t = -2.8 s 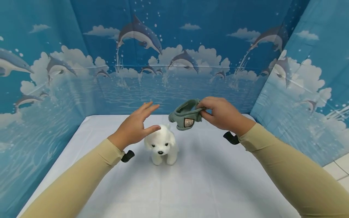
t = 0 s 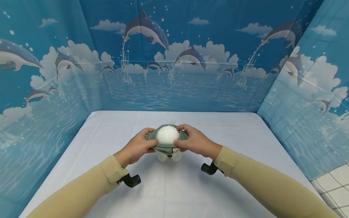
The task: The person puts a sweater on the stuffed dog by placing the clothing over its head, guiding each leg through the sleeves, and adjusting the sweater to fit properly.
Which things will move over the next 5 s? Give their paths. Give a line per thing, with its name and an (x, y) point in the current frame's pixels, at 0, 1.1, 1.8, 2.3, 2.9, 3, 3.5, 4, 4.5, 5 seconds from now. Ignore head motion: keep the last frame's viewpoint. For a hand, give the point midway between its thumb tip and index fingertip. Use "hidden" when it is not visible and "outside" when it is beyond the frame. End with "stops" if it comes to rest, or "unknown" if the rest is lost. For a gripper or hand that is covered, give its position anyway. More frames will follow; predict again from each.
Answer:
small green sweater: (167, 145) (168, 148) (170, 148) (169, 150) (170, 151) (171, 150) (170, 154) stops
left hand: (164, 136) (168, 139) (169, 140) (165, 141) (166, 144) (166, 143) (166, 145) (163, 141) (160, 144) (160, 147)
right hand: (180, 137) (181, 138) (182, 139) (183, 137) (184, 140) (185, 138) (186, 139) (189, 140) (192, 144) (193, 147)

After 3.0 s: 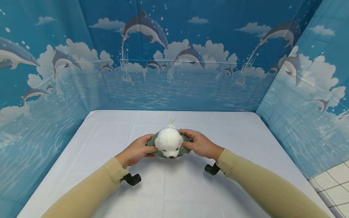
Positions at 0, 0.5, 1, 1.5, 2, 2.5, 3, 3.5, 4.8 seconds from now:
white stuffed dog: (169, 142) (169, 145) (169, 146) (169, 146) (169, 146) (169, 146) (169, 146) (175, 147) (167, 145)
small green sweater: (170, 150) (169, 153) (170, 153) (169, 154) (170, 155) (170, 155) (170, 155) (184, 151) (175, 146)
left hand: (165, 142) (165, 144) (162, 140) (159, 143) (159, 146) (159, 147) (159, 129) (185, 149) (162, 140)
right hand: (184, 138) (185, 138) (188, 139) (191, 143) (192, 146) (192, 147) (190, 145) (190, 145) (189, 142)

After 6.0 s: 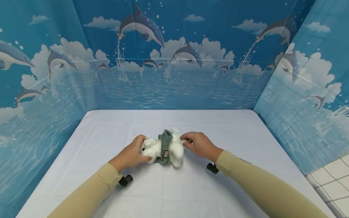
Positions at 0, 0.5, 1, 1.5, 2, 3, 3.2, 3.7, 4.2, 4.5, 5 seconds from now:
small green sweater: (165, 147) (165, 147) (163, 145) (162, 140) (161, 138) (163, 136) (163, 136) (164, 137) stops
left hand: (155, 149) (155, 149) (157, 143) (172, 147) (168, 145) (172, 143) (172, 144) (174, 146) (176, 149) (173, 147) (172, 147)
right hand: (187, 142) (187, 142) (185, 146) (180, 146) (179, 146) (177, 146) (177, 145) (175, 141) (177, 139) stops

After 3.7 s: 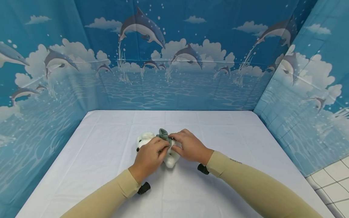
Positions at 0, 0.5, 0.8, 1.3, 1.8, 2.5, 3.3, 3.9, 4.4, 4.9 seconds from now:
small green sweater: (165, 138) (166, 139) (166, 138) (166, 138) (166, 137) (165, 138) (164, 142) (163, 144) stops
left hand: (175, 147) (176, 150) (174, 148) (173, 148) (171, 147) (170, 150) (167, 138) (167, 143) (169, 144) (167, 148)

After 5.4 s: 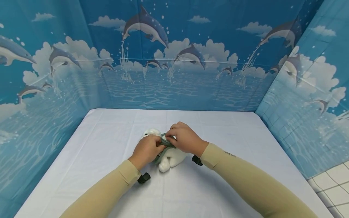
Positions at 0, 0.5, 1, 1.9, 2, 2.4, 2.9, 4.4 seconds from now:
left hand: (168, 149) (169, 149) (170, 147) (173, 147) (172, 148) (171, 147) (172, 145) (165, 138)
right hand: (171, 139) (173, 142) (173, 139) (173, 139) (174, 139) (173, 141) (173, 138) (179, 135)

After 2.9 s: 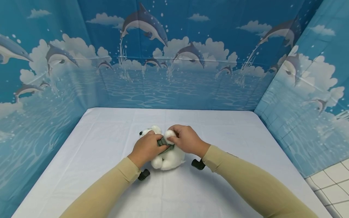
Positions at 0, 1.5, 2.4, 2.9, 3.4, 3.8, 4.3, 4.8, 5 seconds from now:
white stuffed dog: (165, 150) (166, 149) (173, 146) (167, 150) (169, 152) (169, 154) (166, 154) stops
left hand: (171, 145) (164, 138) (163, 140) (172, 147) (173, 153) (174, 153) (171, 153) (168, 152) (167, 151)
right hand: (172, 137) (178, 135) (191, 141) (186, 161) (186, 161) (169, 140) (177, 139) (179, 143) (178, 145)

